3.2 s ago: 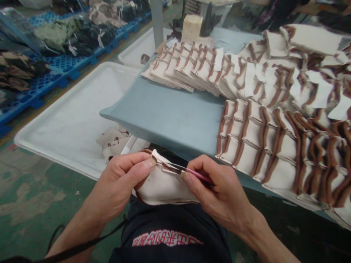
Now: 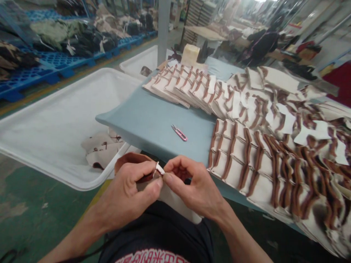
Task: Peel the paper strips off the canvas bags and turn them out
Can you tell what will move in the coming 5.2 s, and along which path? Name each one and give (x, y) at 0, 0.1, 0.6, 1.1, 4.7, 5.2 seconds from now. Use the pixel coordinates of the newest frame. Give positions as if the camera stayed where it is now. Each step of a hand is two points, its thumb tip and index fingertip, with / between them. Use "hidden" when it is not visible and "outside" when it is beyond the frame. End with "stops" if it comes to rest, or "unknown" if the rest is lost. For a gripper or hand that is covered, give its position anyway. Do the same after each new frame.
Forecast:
cream canvas bag with brown lining: (162, 188) (166, 193) (169, 200) (173, 213) hidden hidden
white paper strip: (212, 84) (212, 84) (212, 84) (212, 84) (213, 87) (218, 49)
left hand: (160, 179)/(154, 192) (162, 182)/(155, 194) (165, 186)/(160, 200) (165, 187)/(161, 201) unknown
right hand: (162, 175)/(163, 177) (165, 177)/(165, 180) (175, 184)/(171, 193) (175, 188)/(174, 196) (215, 74)/(215, 76) (221, 40)/(222, 52)

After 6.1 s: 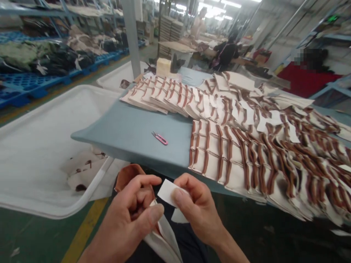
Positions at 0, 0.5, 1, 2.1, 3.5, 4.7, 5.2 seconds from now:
cream canvas bag with brown lining: (156, 230) (163, 233) (160, 228) (158, 226) (140, 206) (151, 209) (153, 208)
white paper strip: (170, 194) (173, 203) (172, 200) (166, 199) (158, 220) (170, 206) (170, 203)
left hand: (162, 196)/(157, 192) (170, 200)/(164, 214) (167, 196)/(162, 209) (167, 201)/(161, 213) (143, 200)/(139, 229) (161, 196)/(158, 214) (162, 195)/(152, 214)
right hand: (170, 189)/(174, 199) (169, 197)/(175, 208) (167, 196)/(173, 206) (166, 197)/(170, 207) (159, 217)/(161, 231) (170, 203)/(173, 217) (168, 199)/(171, 210)

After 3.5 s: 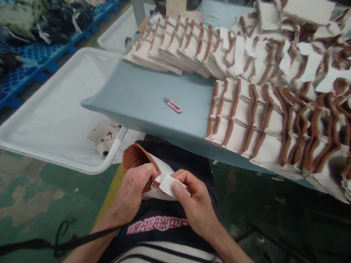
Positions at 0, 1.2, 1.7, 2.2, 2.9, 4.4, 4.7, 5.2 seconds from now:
cream canvas bag with brown lining: (151, 172) (162, 175) (164, 174) (164, 175) (162, 162) (152, 167) (165, 169) (164, 168)
white paper strip: (170, 186) (182, 174) (182, 171) (182, 168) (183, 167) (180, 171) (185, 173) (184, 175)
left hand: (153, 166)/(151, 190) (173, 164)/(169, 181) (173, 163)/(163, 180) (173, 161)/(173, 173) (177, 171)/(174, 170) (173, 173)/(178, 177) (167, 166)/(171, 166) (175, 170)/(176, 170)
right hand: (170, 183)/(173, 194) (182, 171)/(186, 184) (181, 167)/(184, 178) (181, 165)/(183, 175) (181, 164)/(183, 173) (176, 149)/(180, 157) (185, 157)/(189, 168) (179, 180)/(187, 195)

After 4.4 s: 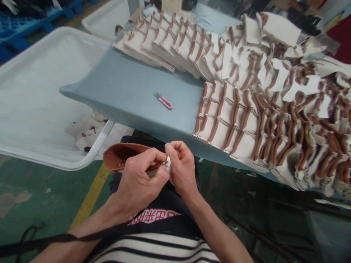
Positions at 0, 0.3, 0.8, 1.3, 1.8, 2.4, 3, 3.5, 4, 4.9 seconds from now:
cream canvas bag with brown lining: (140, 159) (153, 161) (152, 160) (149, 158) (154, 157) (166, 175) (172, 181) (171, 182) (170, 180) (163, 207)
white paper strip: (167, 164) (172, 165) (171, 167) (166, 171) (167, 181) (161, 203) (165, 201) (166, 201) (164, 203) (160, 230)
left hand: (161, 164)/(166, 169) (155, 158)/(159, 159) (163, 162)/(164, 162) (162, 151)/(160, 157) (166, 151)/(169, 159) (158, 156)/(158, 166) (155, 160)/(163, 169) (156, 162)/(165, 167) (153, 161)/(161, 167) (168, 180)/(141, 176)
right hand: (164, 143)/(168, 151) (173, 149)/(176, 161) (166, 172)/(173, 187) (170, 185)/(166, 204) (190, 182)/(192, 150) (142, 170)/(180, 167) (176, 135)/(183, 164) (172, 151)/(185, 167) (162, 154)/(178, 168) (149, 202)/(174, 203)

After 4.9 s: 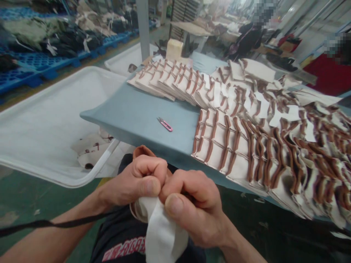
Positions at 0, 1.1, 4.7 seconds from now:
cream canvas bag with brown lining: (162, 216) (162, 184) hidden
white paper strip: (159, 234) (156, 225) hidden
left hand: (166, 191)/(145, 191) (162, 184)/(142, 202) unknown
right hand: (152, 210)/(171, 215) (167, 185)/(173, 206) (156, 149)/(155, 161)

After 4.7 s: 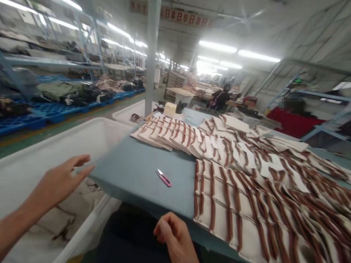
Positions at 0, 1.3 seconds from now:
cream canvas bag with brown lining: (205, 210) (212, 211)
right hand: (158, 219)/(155, 236) (240, 228)/(227, 229)

